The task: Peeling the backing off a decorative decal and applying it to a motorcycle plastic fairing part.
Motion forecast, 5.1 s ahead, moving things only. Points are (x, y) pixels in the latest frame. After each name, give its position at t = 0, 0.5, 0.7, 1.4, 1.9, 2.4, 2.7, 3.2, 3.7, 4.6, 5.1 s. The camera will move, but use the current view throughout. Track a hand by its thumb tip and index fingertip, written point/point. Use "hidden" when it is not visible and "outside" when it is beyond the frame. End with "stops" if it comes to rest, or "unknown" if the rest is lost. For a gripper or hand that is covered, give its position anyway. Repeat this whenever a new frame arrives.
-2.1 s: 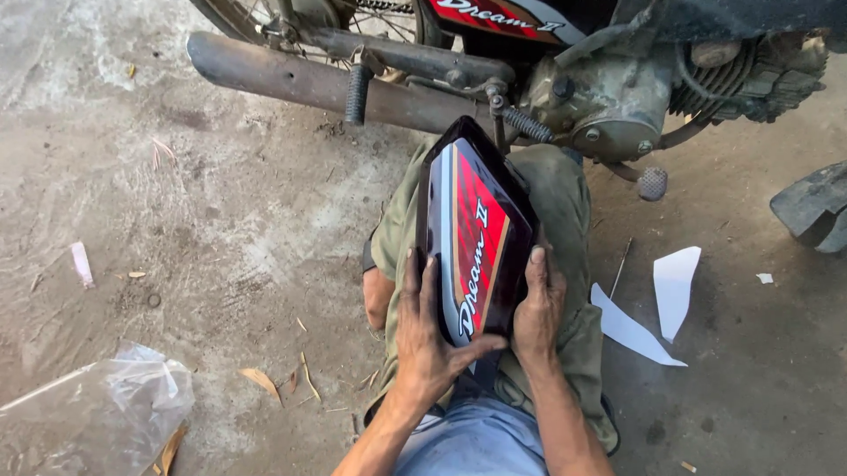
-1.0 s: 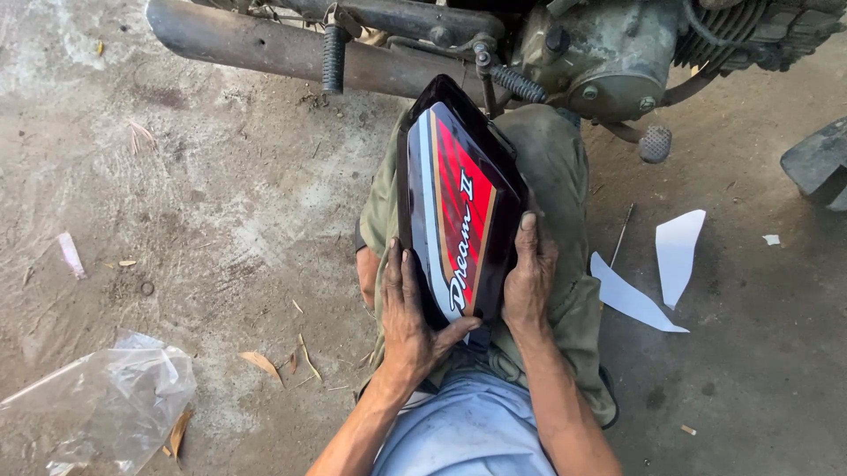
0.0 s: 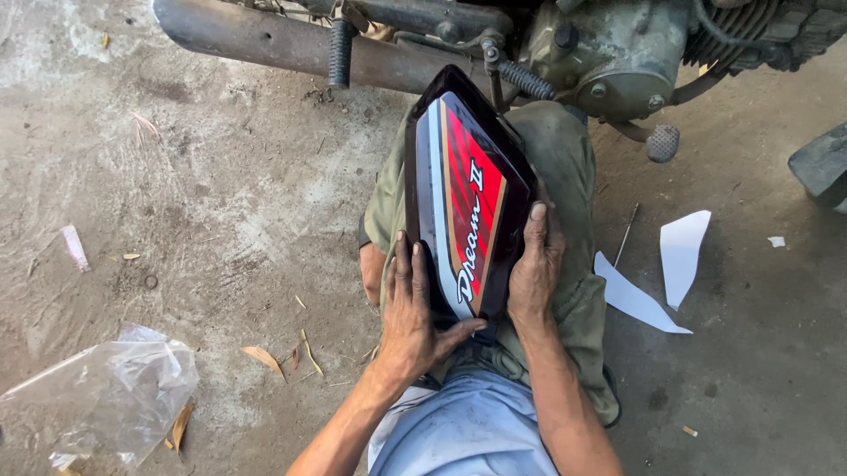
dark motorcycle side panel with red Dream II decal: (466, 201) (470, 206) (473, 214) (468, 203) (468, 198) (470, 199) (485, 209) (525, 213) (495, 250) (512, 257) (514, 258)
left hand: (487, 326)/(416, 241) (477, 344)/(426, 250) (471, 332)/(405, 240) (466, 327)/(405, 236) (469, 310)/(403, 234) (479, 329)/(409, 246) (467, 353)/(406, 256) (401, 254)/(382, 214) (401, 211)/(405, 190) (504, 306)/(488, 199) (507, 304)/(489, 198)
right hand: (534, 203)/(514, 179) (541, 198)/(520, 172) (536, 194)/(514, 185) (535, 202)/(530, 169) (530, 185)/(517, 168) (541, 198)/(537, 165) (569, 209)/(534, 193) (585, 276)/(583, 228) (605, 337)/(648, 303) (513, 281)/(609, 186) (525, 249)/(614, 185)

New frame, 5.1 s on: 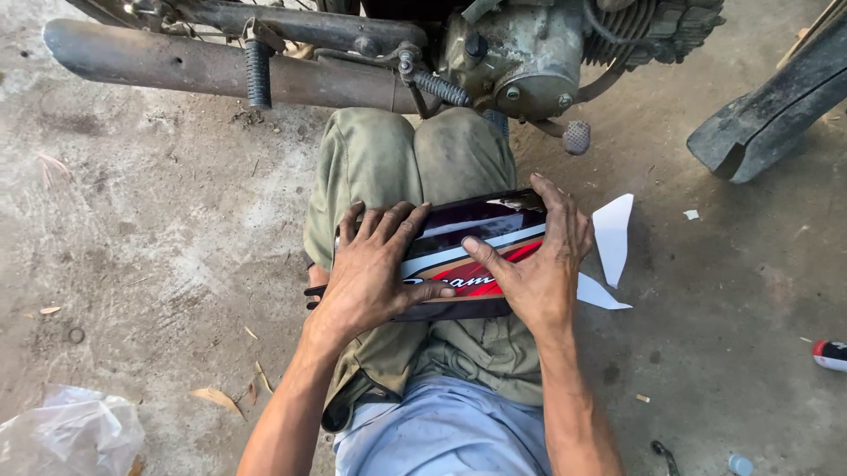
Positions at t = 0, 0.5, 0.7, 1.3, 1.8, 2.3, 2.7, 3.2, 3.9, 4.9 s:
dark motorcycle side panel with red Dream II decal: (453, 258) (452, 258) (452, 258) (462, 261) (461, 256) (460, 251) (468, 248) (466, 248) (462, 244) (464, 263)
left hand: (452, 303)/(424, 204) (471, 285)/(430, 204) (469, 259)/(443, 199) (449, 233)/(450, 206) (512, 272)/(484, 199) (523, 232)/(495, 196) (520, 237)/(496, 190) (535, 218)/(500, 192) (553, 212)/(501, 191) (540, 267)/(521, 195)
right hand: (461, 248)/(532, 181) (474, 227)/(540, 183) (475, 223)/(543, 182) (502, 235)/(553, 192) (513, 276)/(551, 191) (512, 279)/(558, 181) (513, 280)/(583, 188) (506, 277)/(569, 191) (513, 272)/(593, 181) (545, 244)/(580, 203)

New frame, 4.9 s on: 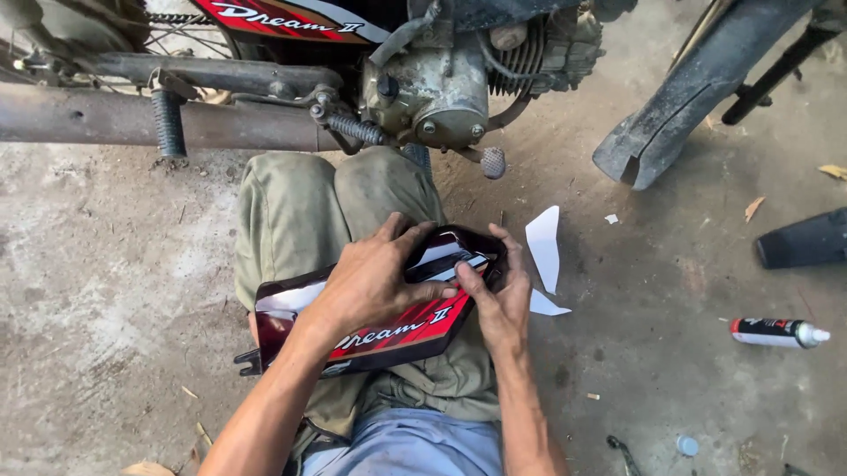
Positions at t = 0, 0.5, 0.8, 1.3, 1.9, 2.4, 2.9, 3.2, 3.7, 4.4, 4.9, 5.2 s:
dark motorcycle side panel with red Dream II decal: (381, 301) (378, 303) (386, 299) (388, 293) (394, 289) (387, 291) (388, 289) (389, 289) (383, 289) (386, 298) stops
left hand: (450, 299)/(429, 229) (453, 300)/(433, 231) (454, 294)/(434, 222) (426, 326)/(397, 252) (412, 379)/(391, 291) (401, 347)/(439, 318) (405, 348)/(441, 317) (410, 331)/(445, 296) (409, 345)/(447, 310) (387, 390)/(395, 347) (384, 345)/(391, 334) (388, 352)/(392, 335)
right hand: (459, 273)/(490, 229) (516, 248)/(493, 231) (475, 271)/(499, 230) (459, 252)/(489, 218) (468, 256)/(488, 218) (464, 254)/(483, 214) (467, 250)/(484, 214) (466, 248)/(486, 212) (463, 250)/(483, 210) (486, 284)/(509, 243) (487, 337)/(519, 298) (488, 331)/(518, 294)

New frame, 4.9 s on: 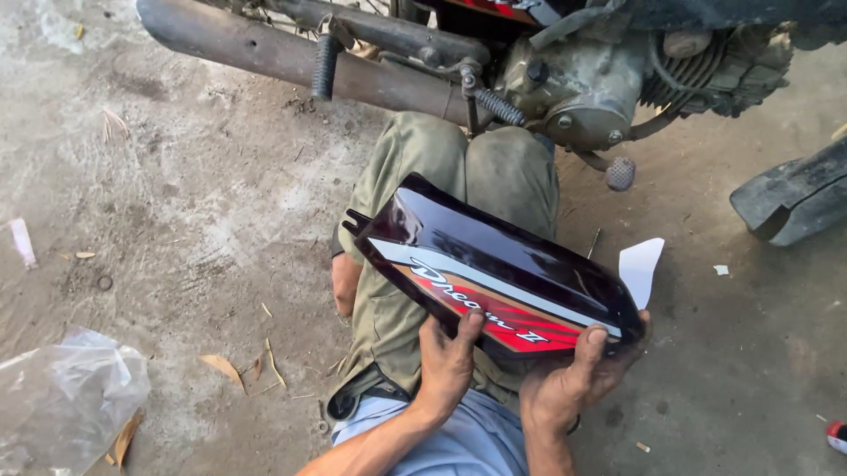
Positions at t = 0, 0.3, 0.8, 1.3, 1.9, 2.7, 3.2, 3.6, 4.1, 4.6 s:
dark motorcycle side panel with red Dream II decal: (492, 278) (491, 276) (493, 271) (483, 264) (513, 288) stops
left hand: (478, 316)/(480, 308) (481, 323)/(482, 310) (481, 339)/(483, 313) (471, 326)/(458, 268) (475, 335)/(457, 273) (453, 317)/(452, 283) (451, 318)/(457, 288) (451, 319)/(456, 287) (455, 320)/(457, 289) (448, 318)/(455, 283)
right hand: (596, 337)/(633, 308) (599, 331)/(630, 304) (610, 333)/(601, 302) (602, 400)/(581, 359) (511, 341)/(546, 297) stops

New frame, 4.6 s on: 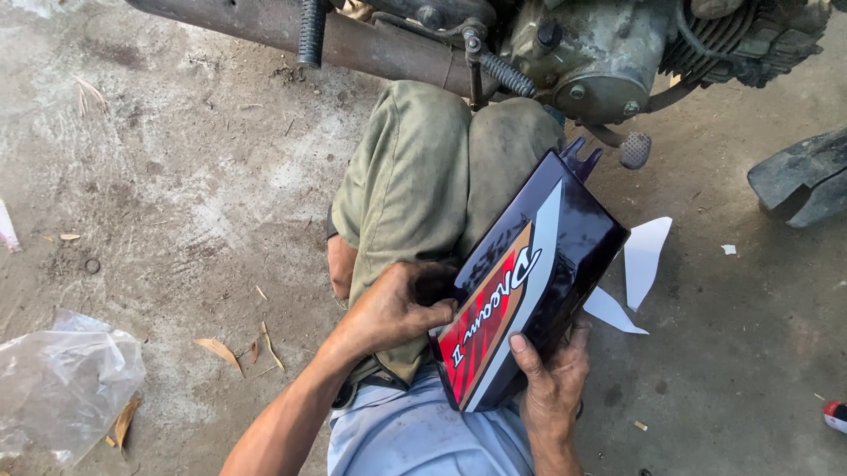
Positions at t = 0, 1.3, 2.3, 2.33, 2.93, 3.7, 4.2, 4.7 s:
left hand: (450, 316)/(457, 277) (463, 312)/(457, 278) (483, 306)/(468, 267) (481, 303)/(467, 268) (486, 304)/(470, 267) (440, 383)/(445, 296) (451, 350)/(447, 291) (470, 391)/(422, 307)

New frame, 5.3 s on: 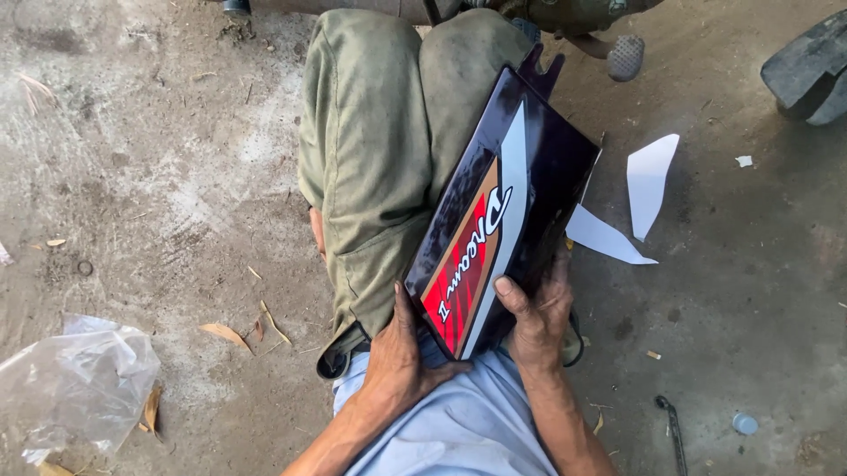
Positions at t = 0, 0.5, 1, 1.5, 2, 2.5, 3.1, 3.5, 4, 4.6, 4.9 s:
dark motorcycle side panel with red Dream II decal: (500, 218) (495, 224) (515, 221) (520, 219) (511, 222) (512, 224) (514, 224) (503, 231) (497, 228) stops
left hand: (466, 374)/(395, 282) (468, 334)/(415, 218) (513, 271)/(445, 151) (517, 212)/(457, 139) (491, 205)/(462, 144) (496, 205)/(464, 143) (493, 205)/(460, 146) (534, 211)/(474, 83) (547, 159)/(466, 60) (525, 180)/(475, 77) (533, 159)/(478, 80)
right hand: (501, 288)/(533, 226) (513, 290)/(536, 226) (489, 312)/(557, 221) (483, 296)/(567, 219) (498, 230)/(546, 202) (529, 194)/(544, 213) (557, 145)/(547, 184) (564, 168)/(558, 144) (554, 164)/(557, 134) stops

